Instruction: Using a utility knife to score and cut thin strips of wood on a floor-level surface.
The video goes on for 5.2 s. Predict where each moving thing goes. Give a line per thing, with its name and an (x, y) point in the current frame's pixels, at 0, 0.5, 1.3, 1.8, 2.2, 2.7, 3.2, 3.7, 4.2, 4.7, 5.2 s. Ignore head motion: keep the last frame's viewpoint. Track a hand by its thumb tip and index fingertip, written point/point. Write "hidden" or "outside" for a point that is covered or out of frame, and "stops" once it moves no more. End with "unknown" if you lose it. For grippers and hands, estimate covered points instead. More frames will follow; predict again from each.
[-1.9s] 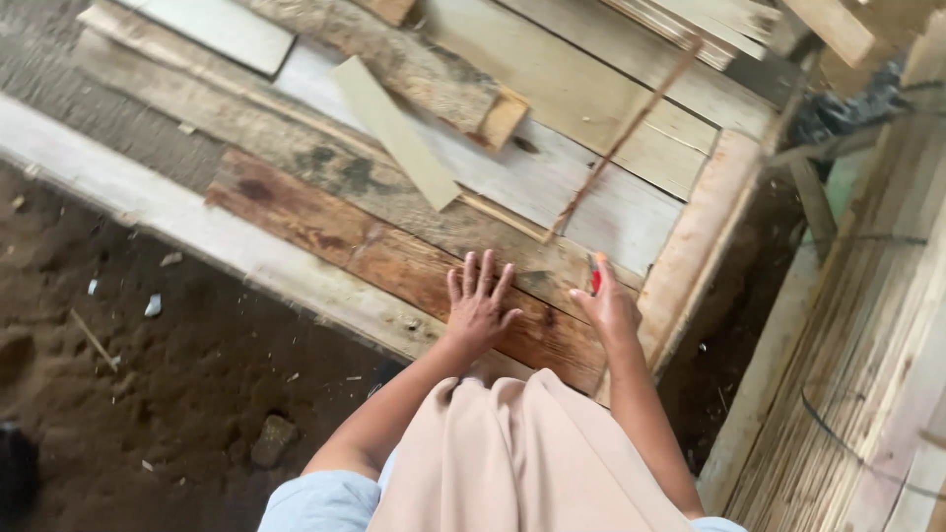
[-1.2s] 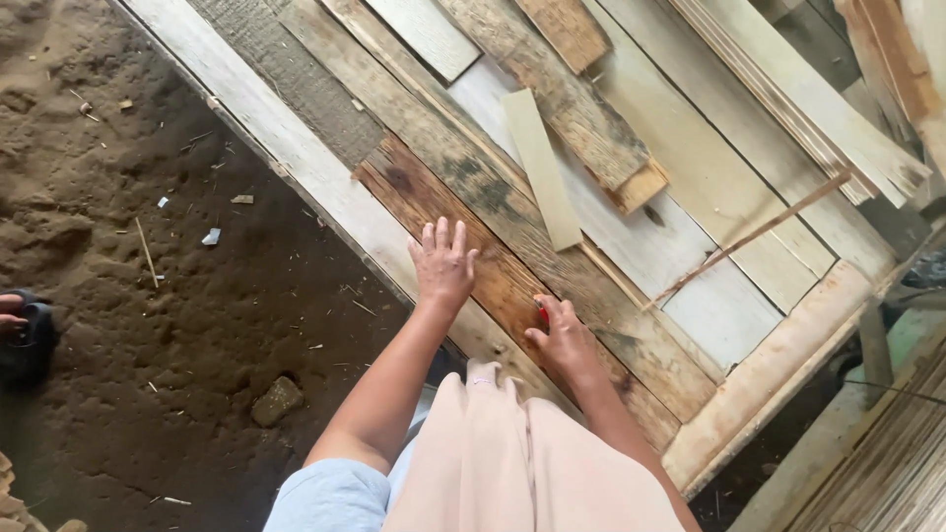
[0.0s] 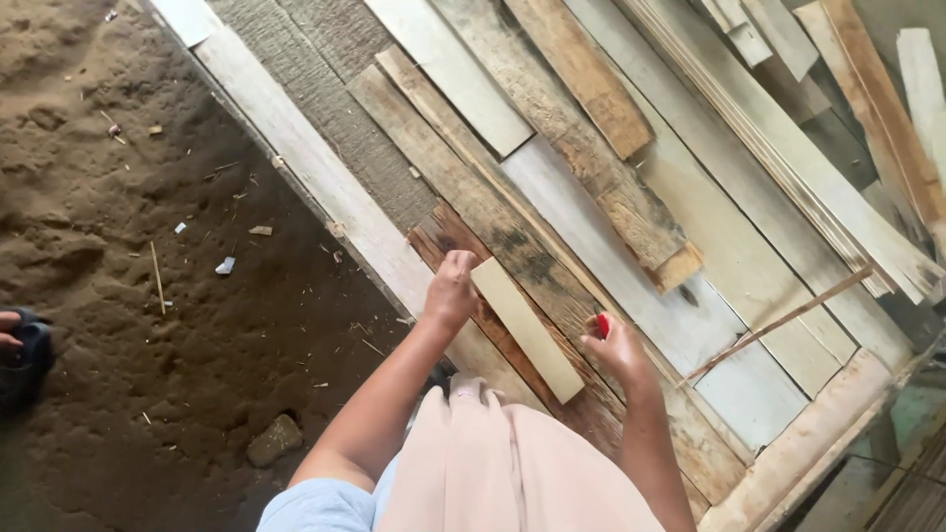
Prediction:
red utility knife: (602, 324) (526, 244) (509, 185) (502, 176) (502, 177) (554, 160) (559, 143) (542, 142) (536, 146) (536, 157) (599, 163)
short pale wooden straightedge: (526, 330) (490, 321) stops
long gray weathered veneer strip: (535, 96) (535, 96) (535, 96) (535, 96) (535, 96) (535, 96) (535, 96) (535, 96) (535, 96) (481, 62) (500, 72)
left hand: (467, 283)/(472, 264) (421, 212)/(423, 183) (456, 124)/(461, 95) (451, 117)/(456, 89) (451, 117)/(458, 90) (455, 107)/(454, 94) (517, 72)/(512, 58) (538, 52)/(538, 43) (490, 77)/(473, 66) (511, 90)/(505, 95) (501, 103)/(503, 107)
right hand: (578, 346)/(585, 331) (513, 256)/(526, 241) (500, 186)/(505, 198) (496, 180)/(500, 190) (495, 178)/(498, 189) (540, 159)/(559, 152) (544, 140)/(565, 126) (521, 140)/(550, 113) (525, 148)/(542, 125) (536, 149)/(543, 141) (571, 158)/(596, 156)

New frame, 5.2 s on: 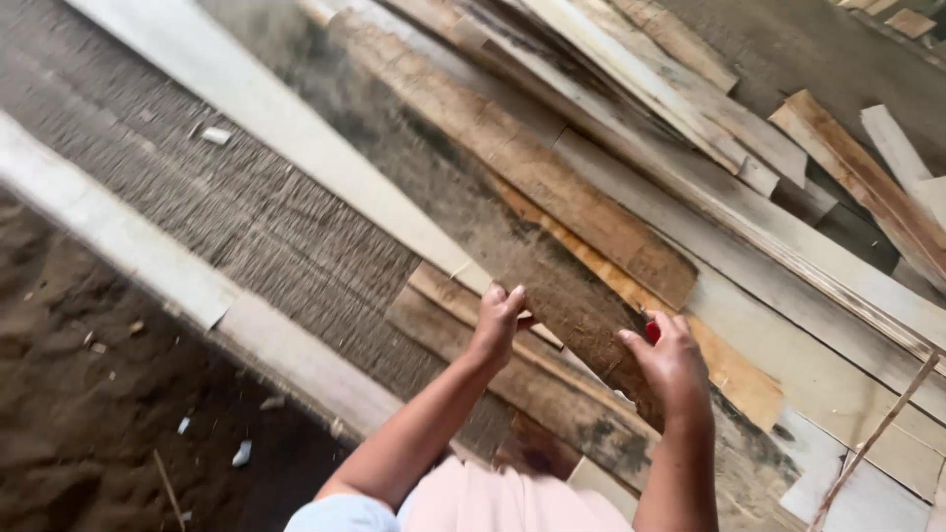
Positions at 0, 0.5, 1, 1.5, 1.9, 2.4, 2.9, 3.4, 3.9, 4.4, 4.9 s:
red utility knife: (652, 331) (598, 317) (586, 325) (559, 331) (568, 400) (559, 390) (499, 310) (384, 270) (403, 260) (342, 253) (314, 242)
short pale wooden straightedge: (599, 485) (599, 485) (599, 485) (599, 485) (599, 485) (573, 401) (401, 276) (260, 143) (326, 133) (259, 128) (214, 108)
long gray weathered veneer strip: (495, 236) (405, 235) (385, 241) (386, 251) (438, 232) (425, 232) (303, 185) (212, 147) (260, 167) (277, 203) (308, 217)
left hand: (519, 291)/(521, 289) (471, 277)/(429, 253) (432, 285)/(425, 274) (392, 272)/(358, 261) (479, 276)/(455, 263) (491, 289)/(469, 279) (326, 210)/(314, 204) (247, 176)/(239, 170) (282, 190)/(274, 185) (288, 219)/(285, 223) (296, 187)/(308, 174)
right hand: (621, 337)/(643, 319) (597, 322)/(600, 312) (566, 331)/(578, 304) (544, 333)/(555, 308) (557, 410)/(558, 406) (551, 407)/(564, 386) (483, 289)/(486, 277) (370, 240)/(384, 240) (407, 223)/(428, 232) (332, 227)/(354, 229) (291, 230)/(316, 225)

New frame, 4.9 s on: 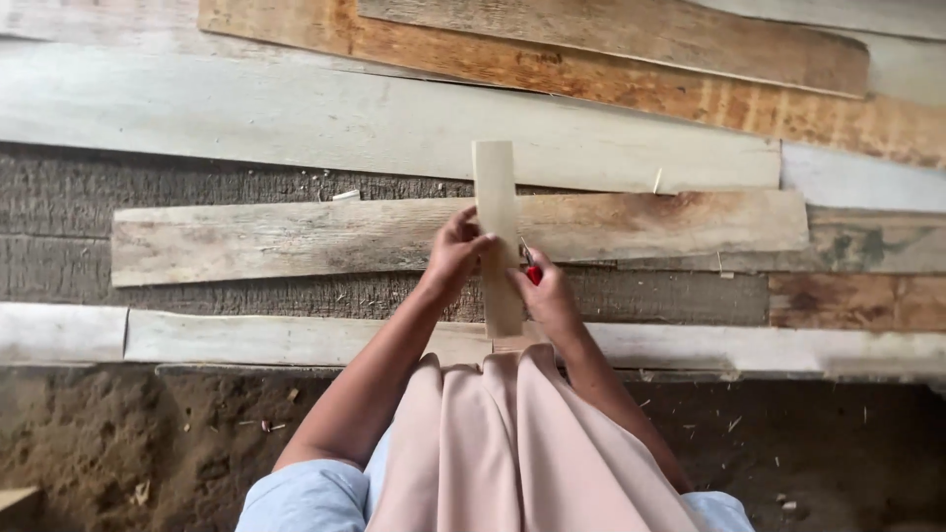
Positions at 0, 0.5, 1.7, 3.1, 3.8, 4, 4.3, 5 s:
red utility knife: (532, 273) (552, 313) (558, 314) (538, 218) (532, 222) (528, 232) (529, 229) (530, 218)
short pale wooden straightedge: (498, 239) (540, 197) (527, 232) (527, 234) (519, 234) stops
left hand: (499, 233)/(481, 205) (508, 221)/(492, 182) (511, 243)/(506, 201) (513, 266)/(516, 206) stops
right hand: (505, 274)/(517, 253) (513, 299)/(547, 250) (519, 307)/(537, 271) (527, 235)/(548, 191) (524, 239)/(538, 203) (524, 262)/(536, 225) (527, 295)/(540, 257) (522, 239)/(535, 199)

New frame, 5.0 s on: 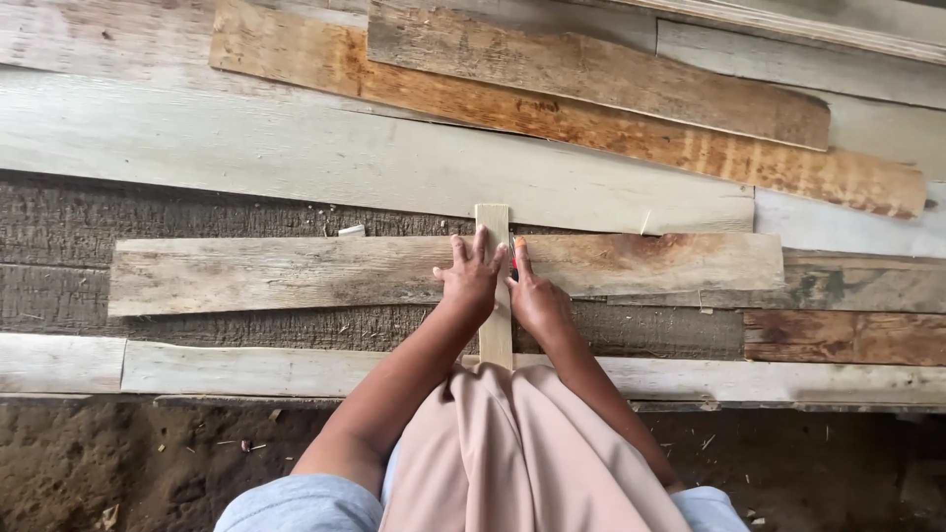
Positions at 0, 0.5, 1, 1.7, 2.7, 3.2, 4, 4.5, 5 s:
right hand: (504, 281)/(518, 241) (508, 307)/(516, 266) (523, 317)/(536, 278) (509, 300)/(519, 261) (502, 279)/(513, 244) (511, 330)/(519, 288) (506, 276)/(516, 237) (512, 336)/(519, 290) (508, 281)/(523, 243)

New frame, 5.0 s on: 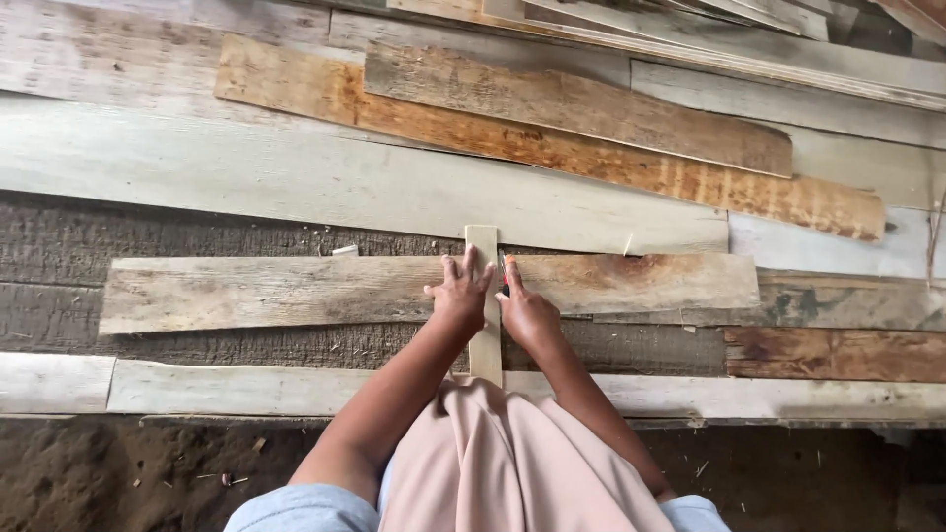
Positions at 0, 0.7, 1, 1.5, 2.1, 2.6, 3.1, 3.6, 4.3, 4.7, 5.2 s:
red utility knife: (506, 281) (519, 300) (525, 309) (508, 302) (524, 337) (613, 321) (606, 325) (652, 315) (585, 307) (603, 301) (595, 303)
short pale wooden straightedge: (485, 306) (491, 300) (494, 305) (490, 303) (494, 305) (501, 302) (504, 302) (472, 296) (472, 296) (444, 303) (451, 315)
long gray weathered veneer strip: (426, 290) (426, 290) (426, 290) (426, 290) (426, 290) (426, 290) (426, 290) (292, 289) (209, 249) (208, 257) (208, 257)
veneer piece with reddish knot: hidden hidden hidden hidden hidden hidden (701, 257) (679, 271) (638, 255) (648, 258) (629, 258)
left hand: (480, 327)/(487, 268) (477, 324)/(489, 267) (484, 328)/(491, 270) (483, 328)/(491, 270) (485, 327)/(491, 267) (490, 323)/(494, 266) (489, 324)/(494, 265) (463, 307)/(466, 259) (366, 241)/(373, 224) (446, 308)/(462, 297) (475, 290)/(475, 295)
right hand: (495, 297)/(509, 261) (505, 365)/(509, 327) (518, 318)/(532, 282) (499, 310)/(508, 276) (512, 365)/(526, 324) (603, 299)/(613, 309) (596, 299)/(612, 308) (646, 286)/(652, 295) (578, 282)/(583, 288) (603, 272)/(605, 281) (590, 275)/(593, 283)

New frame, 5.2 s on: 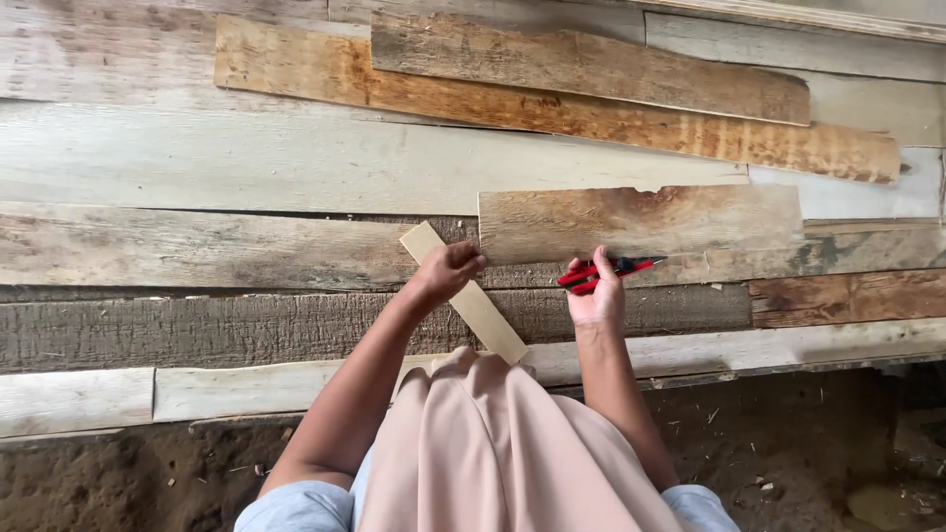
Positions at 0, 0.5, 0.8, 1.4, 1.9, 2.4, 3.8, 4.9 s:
red utility knife: (606, 270) (647, 268) (625, 269) (527, 292) (533, 281) (626, 197) (651, 232) (659, 251)
short pale wooden straightedge: (464, 293) (464, 293) (435, 303) (349, 304) stops
veneer piece with reddish knot: (640, 223) (702, 219) (679, 219) (541, 242) (504, 218) (479, 222) (461, 245) (459, 245)
left hand: (484, 266)/(484, 271) (470, 244)/(468, 266) (465, 320)/(477, 309) (379, 281)/(397, 252) (305, 217)/(316, 218) (434, 258)/(418, 207) (446, 251)/(450, 248) (433, 260)/(439, 248)
right hand: (601, 243)/(602, 250) (648, 238)/(652, 245) (622, 240)/(625, 247) (522, 267)/(525, 272) (511, 268)/(508, 290) (610, 210)/(626, 200) (630, 241)/(627, 240) (648, 233)/(647, 242)

